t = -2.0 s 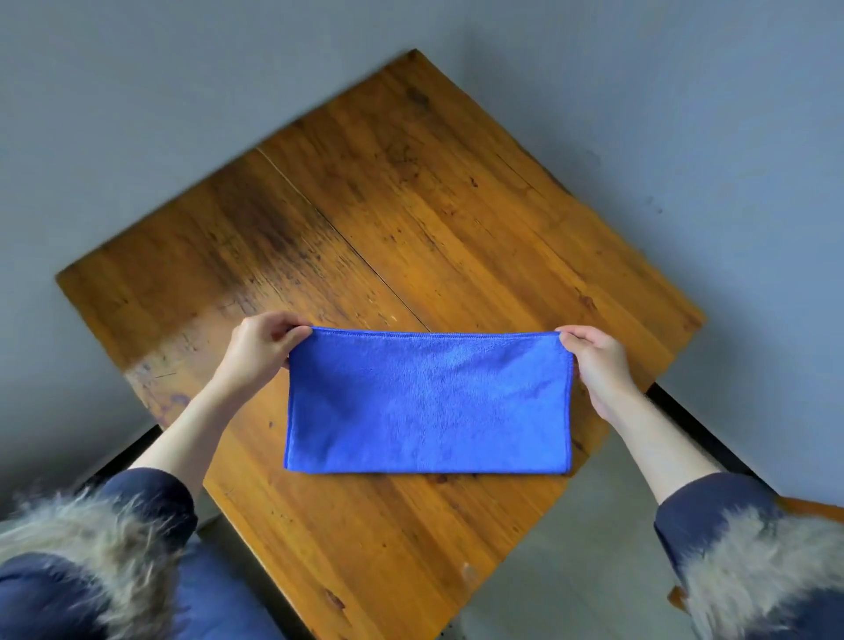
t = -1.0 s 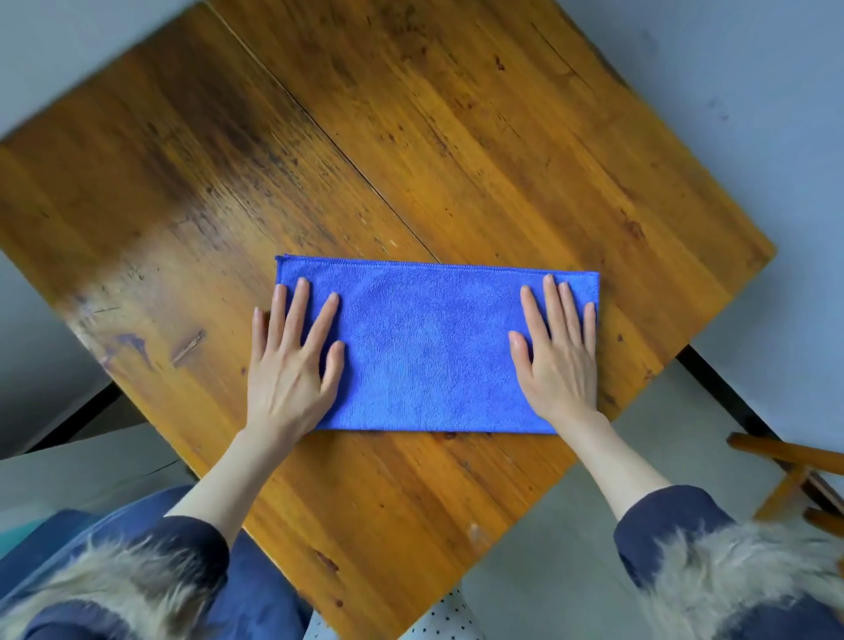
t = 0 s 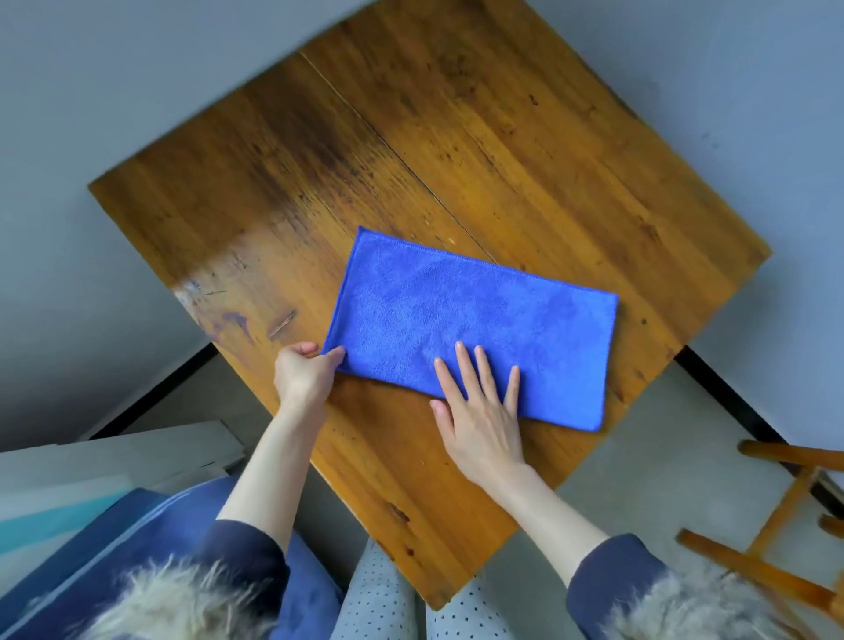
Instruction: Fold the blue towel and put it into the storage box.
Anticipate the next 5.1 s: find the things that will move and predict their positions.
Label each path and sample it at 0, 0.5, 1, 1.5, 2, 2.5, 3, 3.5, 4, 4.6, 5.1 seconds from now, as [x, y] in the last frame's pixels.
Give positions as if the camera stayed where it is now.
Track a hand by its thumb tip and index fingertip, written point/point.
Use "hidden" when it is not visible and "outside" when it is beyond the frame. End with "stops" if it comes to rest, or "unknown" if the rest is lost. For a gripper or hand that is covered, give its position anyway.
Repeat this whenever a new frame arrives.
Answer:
blue towel: [472, 327] [500, 339] [529, 340] [543, 341] [559, 347] [550, 350] [546, 349] [536, 360] [478, 397] outside outside
left hand: [342, 347]/[320, 345] [433, 335]/[438, 308] [553, 400]/[548, 373] [597, 420]/[605, 394] [540, 363]/[559, 349] [546, 335]/[538, 291] [524, 368]/[526, 339] [498, 341]/[474, 325] [429, 412]/[406, 372] outside outside
right hand: [434, 401]/[440, 359] [565, 368]/[549, 359] [575, 311]/[569, 329] [606, 319]/[610, 324] [615, 332]/[612, 314] [574, 334]/[585, 300] [573, 376]/[578, 345] [583, 352]/[584, 365] [531, 379]/[533, 354] [129, 639]/[94, 614] outside

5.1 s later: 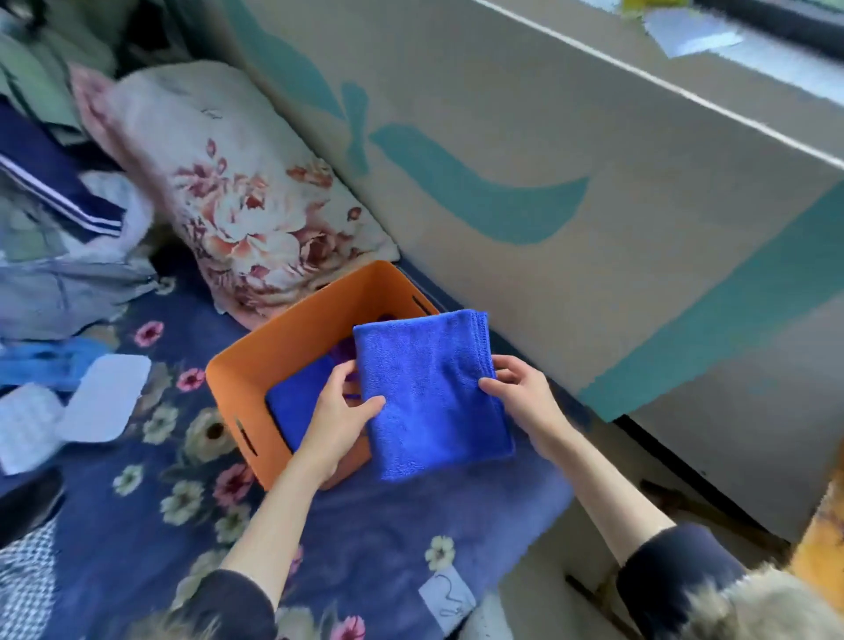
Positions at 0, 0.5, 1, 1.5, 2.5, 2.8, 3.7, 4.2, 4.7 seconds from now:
blue towel: [430, 393] [322, 390] [314, 406] [316, 405] [294, 408] [294, 408] hidden hidden hidden
left hand: [382, 396]/[365, 360] [285, 406]/[268, 392] [283, 423]/[262, 401] [331, 429]/[284, 384] [300, 367]/[295, 346] [422, 392]/[432, 354] unknown
right hand: [483, 386]/[474, 364] [348, 367]/[347, 358] [341, 383]/[337, 377] [341, 415]/[318, 369] [356, 361]/[354, 330] [483, 413]/[498, 366] unknown

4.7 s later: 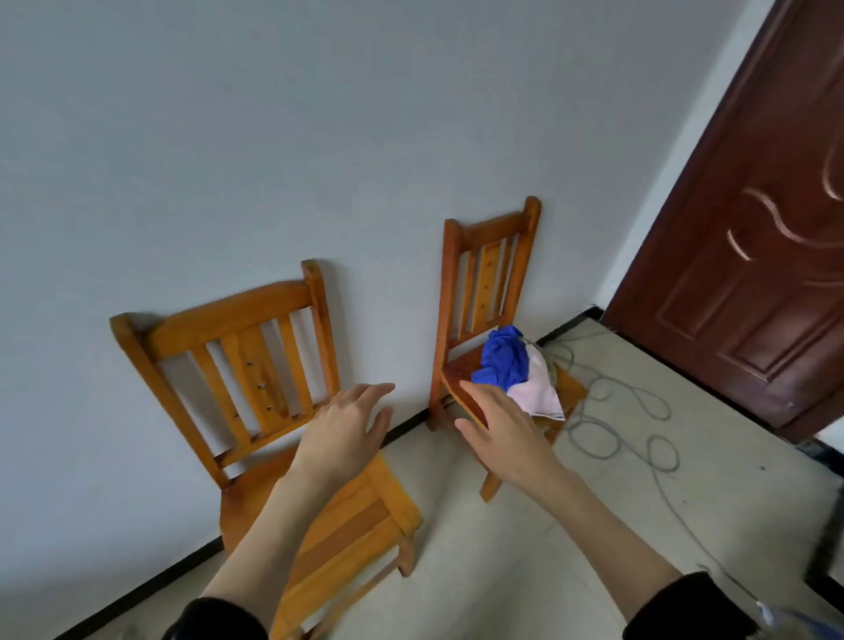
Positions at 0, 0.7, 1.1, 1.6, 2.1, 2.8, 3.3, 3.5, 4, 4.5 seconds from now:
blue towel with white tag: [502, 358] [502, 358] [502, 358] [508, 364] [519, 338] [563, 254] [591, 263] [601, 271] [509, 284] [339, 509]
left hand: [391, 402]/[393, 376] [550, 358]/[545, 349] [528, 374]/[520, 370] [508, 393]/[501, 394] [519, 335]/[515, 336] [604, 143]/[603, 146] [626, 163]/[620, 160] [629, 171]/[622, 175] [550, 171]/[558, 169] [156, 398]/[185, 410]
right hand: [456, 416]/[462, 379] [597, 352]/[595, 337] [576, 352]/[573, 343] [543, 365]/[538, 360] [542, 344]/[537, 339] [593, 215]/[597, 216] [624, 171]/[627, 168] [622, 168]/[629, 162] [554, 182]/[551, 192] [317, 352]/[340, 351]

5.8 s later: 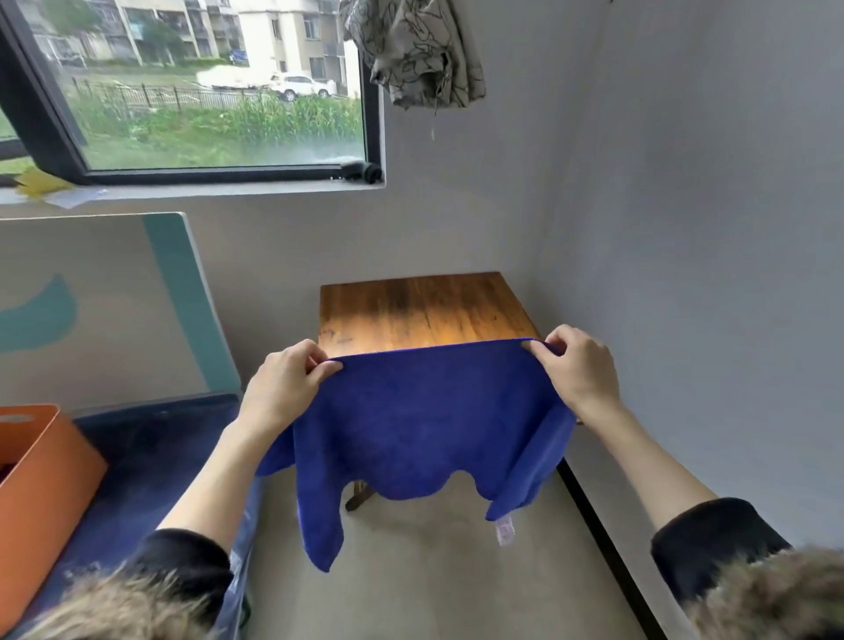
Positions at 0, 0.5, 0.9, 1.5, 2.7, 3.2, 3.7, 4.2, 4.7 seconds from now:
blue towel with white tag: [422, 422] [419, 371] [423, 345] [416, 367] [404, 364] [404, 367] [404, 373] [412, 370] [439, 364]
left hand: [336, 358]/[324, 367] [354, 333]/[355, 334] [371, 300]/[371, 303] [360, 355]/[362, 349] [312, 326]/[315, 323] [353, 348]/[350, 335] [377, 362]/[379, 353] [444, 375]/[450, 366] [453, 368]/[460, 364]
right hand: [531, 340]/[546, 355] [489, 314]/[503, 321] [478, 287]/[487, 292] [431, 339]/[437, 335] [381, 353]/[395, 348] [376, 344]/[390, 330] [410, 366]/[419, 353] [495, 373]/[507, 374] [534, 350]/[538, 351]

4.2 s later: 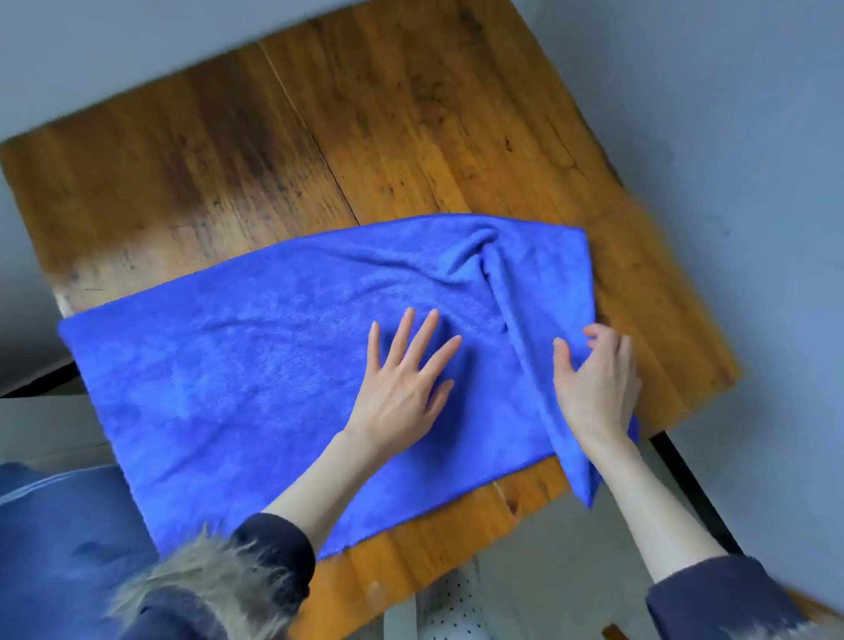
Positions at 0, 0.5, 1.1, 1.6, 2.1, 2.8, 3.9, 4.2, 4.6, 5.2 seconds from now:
blue towel with white tag: [363, 376] [430, 372] [465, 365] [535, 338] [557, 323] [417, 414] [344, 398] [414, 373] [421, 385] [404, 418]
left hand: [443, 378]/[449, 339] [458, 348]/[471, 329] [578, 271]/[606, 284] [623, 153]/[612, 141] [639, 107]/[622, 116] [437, 134]/[447, 134] [188, 438]/[220, 384] [254, 442]/[282, 408] [211, 433]/[238, 419] [224, 412]/[236, 410]
right hand: [559, 342]/[584, 334] [659, 273]/[663, 267] [628, 361]/[642, 329] [745, 304]/[737, 310] [785, 297]/[764, 295] [674, 404]/[669, 392] [293, 539]/[341, 482] [421, 485]/[454, 428] [429, 561]/[449, 552] [486, 575]/[483, 568]

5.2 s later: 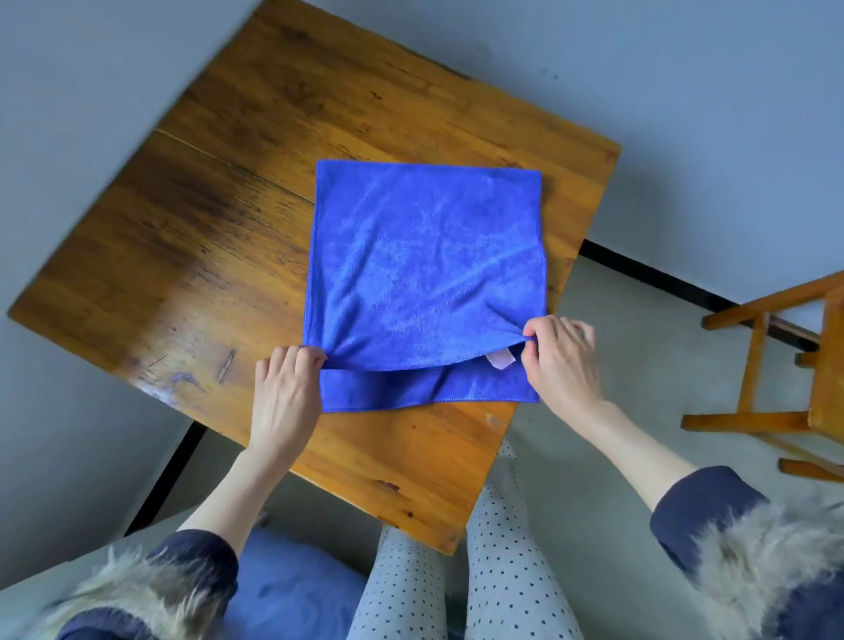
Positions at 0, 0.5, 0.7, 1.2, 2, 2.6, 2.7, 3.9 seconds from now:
blue towel with white tag: [426, 281] [425, 290] [426, 290] [426, 285] [422, 179] [474, 160] [433, 146] [192, 64]
left hand: [308, 361]/[314, 361] [301, 421]/[326, 416] [332, 419]/[329, 414] [321, 394]/[318, 391] [44, 45]/outside outside outside unknown
right hand: [541, 340]/[536, 335] [530, 410]/[522, 391] [534, 418]/[526, 391] [541, 393]/[530, 382] [763, 13]/outside outside outside unknown

